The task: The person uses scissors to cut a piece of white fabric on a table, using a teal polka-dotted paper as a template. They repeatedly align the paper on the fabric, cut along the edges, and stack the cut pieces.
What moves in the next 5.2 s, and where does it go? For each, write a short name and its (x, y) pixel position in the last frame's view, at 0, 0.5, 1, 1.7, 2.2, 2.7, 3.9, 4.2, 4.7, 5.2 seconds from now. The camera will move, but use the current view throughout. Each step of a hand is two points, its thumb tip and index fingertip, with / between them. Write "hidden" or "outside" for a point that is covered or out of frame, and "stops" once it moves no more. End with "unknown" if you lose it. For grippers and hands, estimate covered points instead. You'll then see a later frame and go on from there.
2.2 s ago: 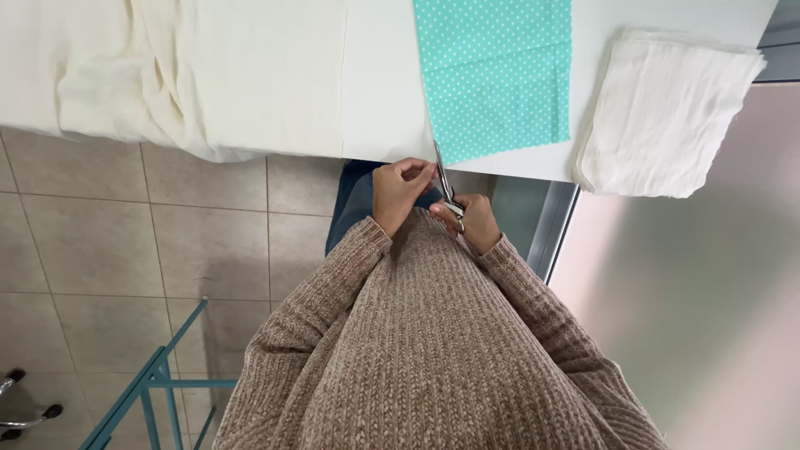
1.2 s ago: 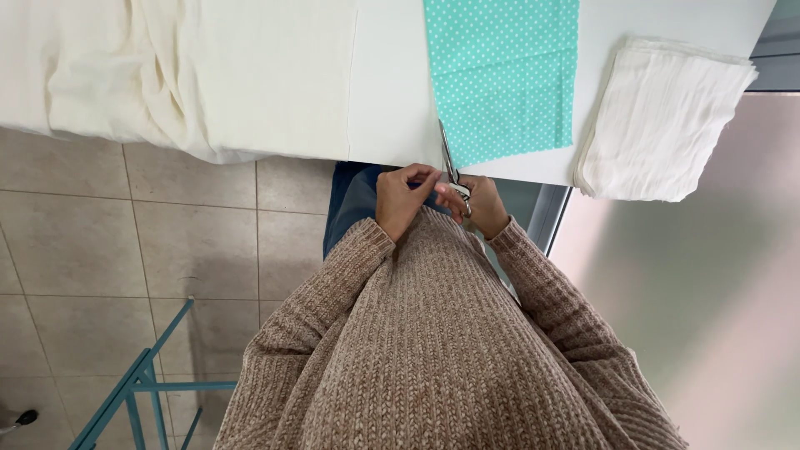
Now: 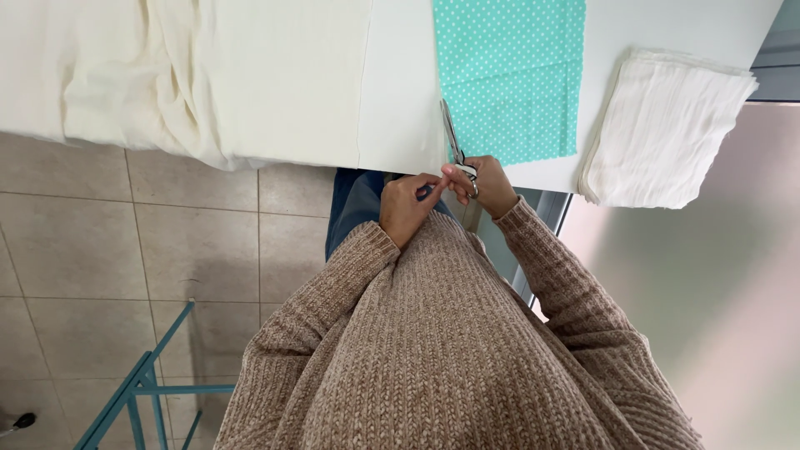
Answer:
metal scissors: (458, 151) (524, 177) (656, 158) (690, 73) stops
teal polka-dot template: (511, 77) (511, 77) (511, 77) (502, 151) (593, 221) (749, 310) (696, 307) (727, 331) (580, 306) (456, 139)
large white fabric sheet: (185, 77) (185, 77) (185, 77) (185, 77) (185, 77) (185, 77) (185, 77) (185, 77) (185, 77) outside
cut white fabric square: hidden hidden hidden outside (438, 3) (593, 124) (545, 145) (741, 161) stops
left hand: (442, 185)/(439, 184) (468, 195)/(457, 190) outside (485, 56)/outside (482, 141)/(492, 132) (567, 150)/(564, 132) (549, 140)/(539, 112) (583, 222)/(614, 192) (430, 161)/(452, 144) (275, 104)/(262, 60)
right hand: (443, 166)/(454, 187) (472, 193)/(477, 197) (542, 178)/(569, 144) (544, 83)/(554, 53) (479, 190)/(490, 177) (676, 192)/(688, 199) (605, 176)/(598, 185) (633, 227)/(638, 217) (577, 158)/(576, 141) (487, 110)/(489, 87)

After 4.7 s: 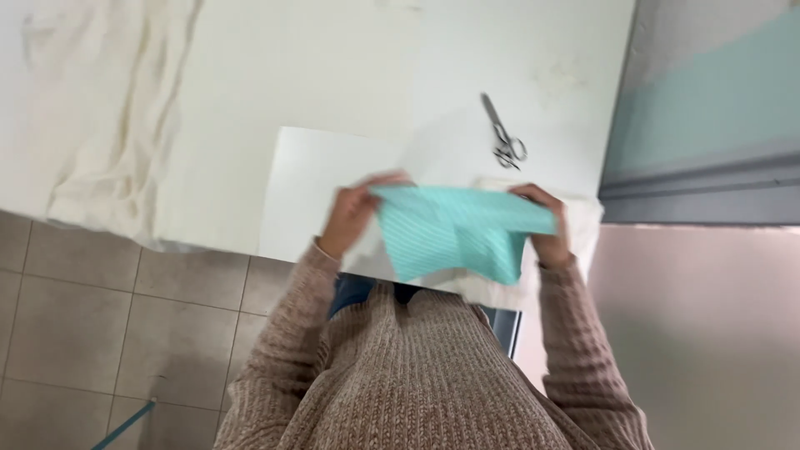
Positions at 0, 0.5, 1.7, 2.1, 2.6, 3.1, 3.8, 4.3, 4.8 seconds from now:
teal polka-dot template: (456, 228) (398, 173) (545, 211) (515, 32) (553, 24) (554, 14) (501, 319) (448, 307) (428, 235)
large white fabric sheet: (206, 106) (259, 71) (308, 113) (358, 77) (383, 47) (394, 44) (330, 113) (306, 160) (306, 160)
left hand: (384, 192)/(401, 181) (280, 165)/(277, 137) (268, 71)/(258, 38) outside outside outside (319, 178)/(319, 144) (345, 231)/(335, 190) (356, 247)/(390, 209)
right hand: (506, 209)/(504, 198) (437, 177)/(437, 162) (582, 185)/(560, 150) (523, 4)/outside (569, 6)/outside outside (527, 284)/(511, 265) (464, 292)/(455, 278) (475, 232)/(467, 253)

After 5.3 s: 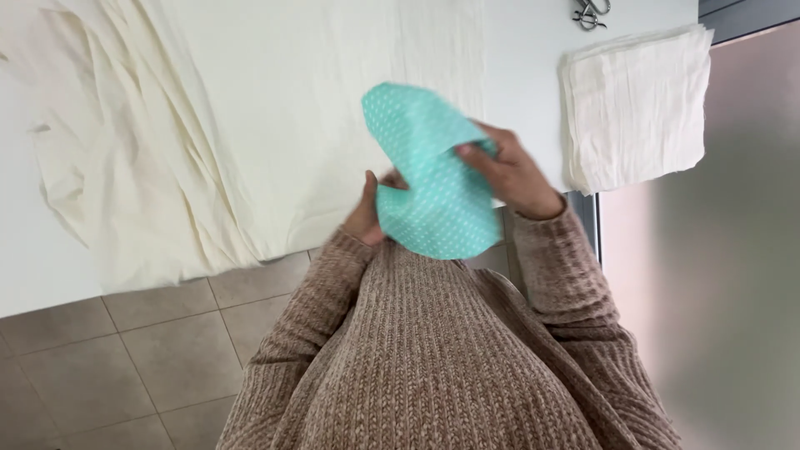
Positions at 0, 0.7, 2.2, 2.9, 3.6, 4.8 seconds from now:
teal polka-dot template: (431, 172) (408, 128) (402, 135) (408, 135) (417, 127) (439, 131)
left hand: (370, 157)/(410, 169) (364, 173)/(351, 156) (350, 196)/(338, 183) (350, 164)/(336, 153) (351, 133)/(339, 109) (403, 123)/(395, 84)
right hand: (455, 148)/(446, 151) (471, 161)/(490, 118) (474, 177)/(487, 136) (467, 140)/(486, 96) (473, 85)/(499, 36) (509, 51)/(552, 8)

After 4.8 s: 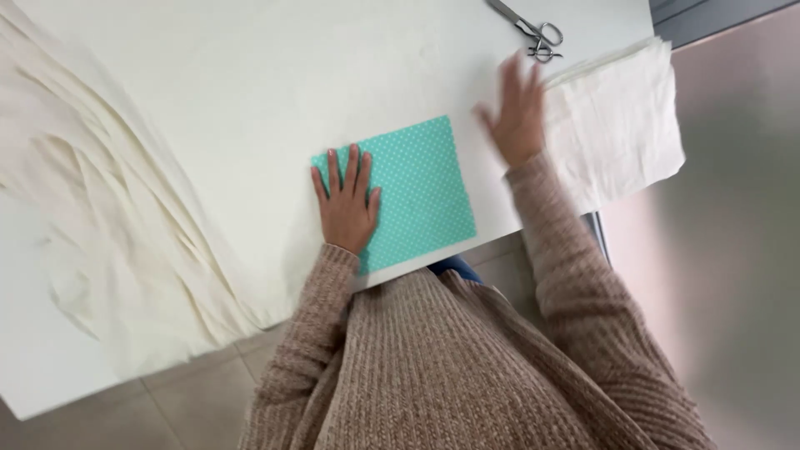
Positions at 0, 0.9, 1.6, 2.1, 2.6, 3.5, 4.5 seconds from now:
metal scissors: (528, 29) (469, 143) (397, 297) (394, 296) (392, 286) (383, 265) (382, 243)
left hand: (380, 186)/(367, 152) (354, 270)/(355, 259) (369, 287)/(364, 281) (368, 286)/(363, 283) stops
right hand: (474, 103)/(507, 62) (491, 137)/(475, 138) (387, 316)/(394, 313) (382, 311)/(392, 312) (381, 300)/(390, 308) (373, 275)/(384, 292) (374, 252)/(386, 268)

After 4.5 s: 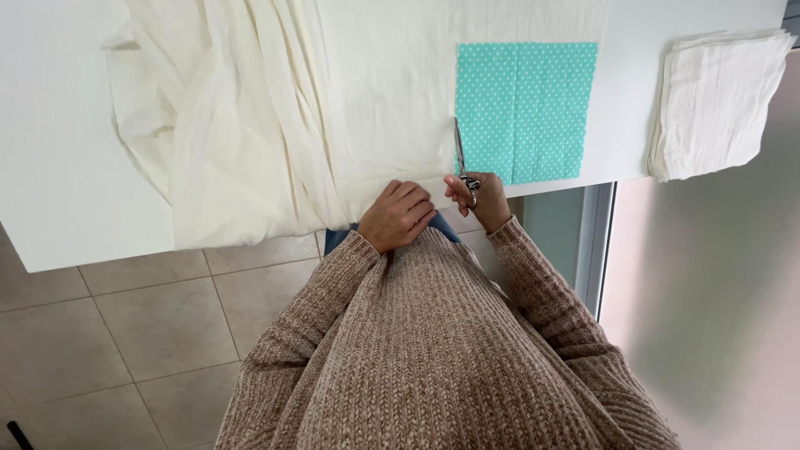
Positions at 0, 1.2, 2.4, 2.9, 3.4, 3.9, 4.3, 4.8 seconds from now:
metal scissors: (462, 167) (467, 134) (468, 100) (471, 98) (557, 88) (565, 54) stops
left hand: (437, 211)/(428, 207) (438, 211)/(428, 209) (438, 215)/(431, 212) (439, 217)/(435, 213) (427, 174)/(427, 159) (460, 132)/(449, 99) (465, 129)/(456, 96) (468, 125)/(460, 92)
right hand: (445, 178)/(452, 197) (453, 141)/(455, 164) (449, 104)/(454, 131) (455, 101)/(457, 128) (553, 123)/(562, 114) (579, 83)/(577, 70) (591, 82)/(589, 69) (582, 83)/(582, 68)

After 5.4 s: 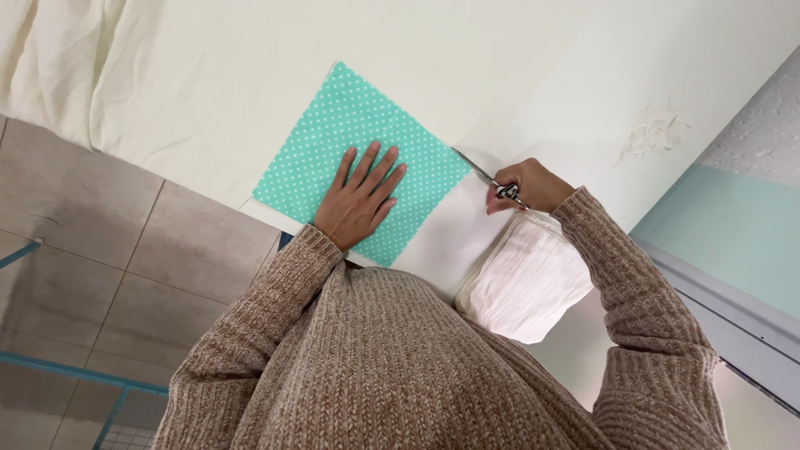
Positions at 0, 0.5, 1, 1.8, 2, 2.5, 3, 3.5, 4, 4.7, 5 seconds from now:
metal scissors: (492, 181) (486, 176) (483, 173) (472, 167) (465, 161) (461, 154) (457, 148) (448, 140) (440, 135) (437, 126) (430, 120)
left hand: (396, 195)/(407, 163) (397, 196)/(408, 163) (398, 195)/(409, 162) (397, 196)/(409, 164) (397, 196)/(409, 164) (401, 197)/(411, 164) (399, 198)/(410, 166) (399, 198)/(410, 166) (392, 154)/(384, 114) stops
right hand: (488, 215)/(492, 199) (481, 209)/(485, 194) (477, 206)/(482, 193) (467, 200)/(476, 191) (460, 196)/(468, 185) (457, 187)/(465, 180) (453, 183)/(463, 176) (443, 176)/(451, 167) (436, 171)/(444, 161) (432, 162)/(443, 155) (426, 155)/(437, 150)

